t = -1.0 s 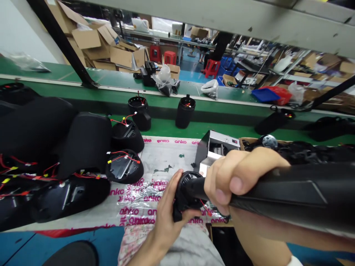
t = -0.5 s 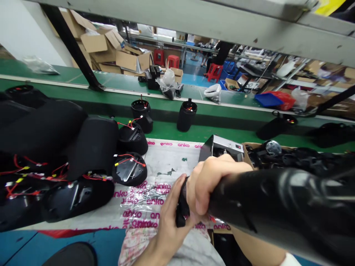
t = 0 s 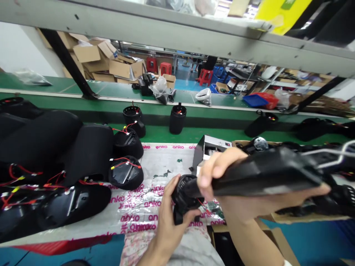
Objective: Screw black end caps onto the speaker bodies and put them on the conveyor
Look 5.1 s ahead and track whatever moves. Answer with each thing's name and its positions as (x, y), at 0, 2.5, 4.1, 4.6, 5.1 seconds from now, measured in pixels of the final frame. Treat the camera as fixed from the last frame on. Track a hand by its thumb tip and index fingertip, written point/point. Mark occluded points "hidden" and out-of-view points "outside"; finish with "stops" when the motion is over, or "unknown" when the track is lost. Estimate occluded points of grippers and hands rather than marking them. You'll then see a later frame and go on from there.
black cylindrical speaker body: (186, 197) (190, 194) (185, 124) stops
black cylindrical speaker body: (177, 119) (177, 119) (177, 119) (177, 119) (168, 121)
left hand: (195, 207)/(177, 180) (186, 211)/(179, 180) (192, 133)/(177, 122) (168, 127)/(157, 121) (173, 127)/(157, 122)

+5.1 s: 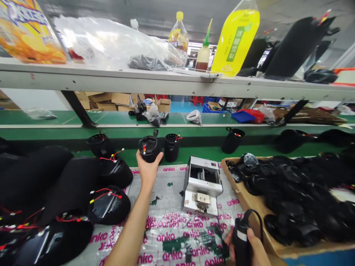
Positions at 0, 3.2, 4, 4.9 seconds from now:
black electric screwdriver: hidden (197, 199) (213, 192) (253, 205)
black cylindrical speaker body: (149, 149) (167, 234) (169, 225) (170, 227)
left hand: (160, 151)/(145, 147) (169, 229)/(179, 212) (155, 217)/(166, 203) (184, 252)/(167, 204)

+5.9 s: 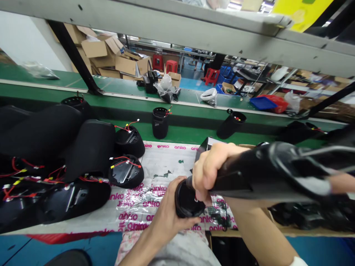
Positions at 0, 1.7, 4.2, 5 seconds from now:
black electric screwdriver: (255, 174) (315, 224) (310, 196) (294, 228)
left hand: (201, 223)/(185, 180) (198, 218)/(178, 179) (180, 218)/(183, 194) (183, 212)/(179, 206)

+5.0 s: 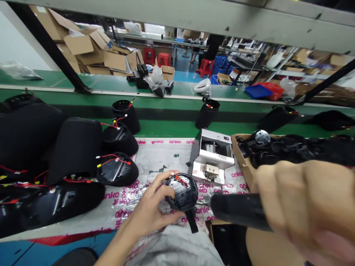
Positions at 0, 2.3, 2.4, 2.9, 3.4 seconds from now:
black electric screwdriver: (283, 214) (236, 198) (234, 197) (233, 194) (246, 200)
black cylindrical speaker body: (181, 192) (166, 111) (168, 111) (165, 113) (165, 113)
black cylindrical speaker body: (207, 113) (207, 113) (207, 113) (199, 108) (186, 143)
left hand: (179, 206)/(172, 200) (172, 115)/(157, 101) (173, 117)/(159, 102) (198, 112)/(191, 107) (190, 153)/(172, 141)

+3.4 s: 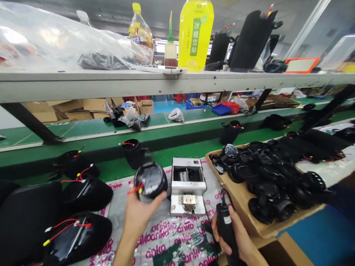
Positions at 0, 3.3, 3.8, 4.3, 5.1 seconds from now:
black electric screwdriver: (226, 228) hidden (221, 233) (159, 261) (158, 261)
black cylindrical speaker body: (150, 183) outside (151, 259) (155, 254) (155, 255)
left hand: (163, 189)/(146, 178) (148, 248)/(150, 239) outside/(162, 221) outside/(174, 252) outside/(174, 244)

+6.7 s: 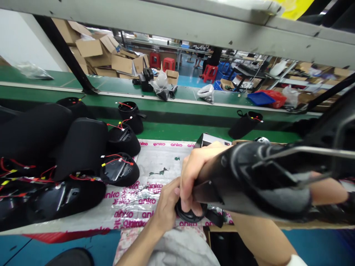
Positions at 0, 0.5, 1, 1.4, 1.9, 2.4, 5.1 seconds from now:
black electric screwdriver: (244, 181) (235, 169) hidden (268, 178) (250, 180) (264, 185) (247, 165)
black cylindrical speaker body: (190, 204) (189, 205) (191, 204) (174, 192) (178, 195) (184, 194) (185, 197)
right hand: (221, 185)/(189, 203) (286, 165)/(190, 196) unknown

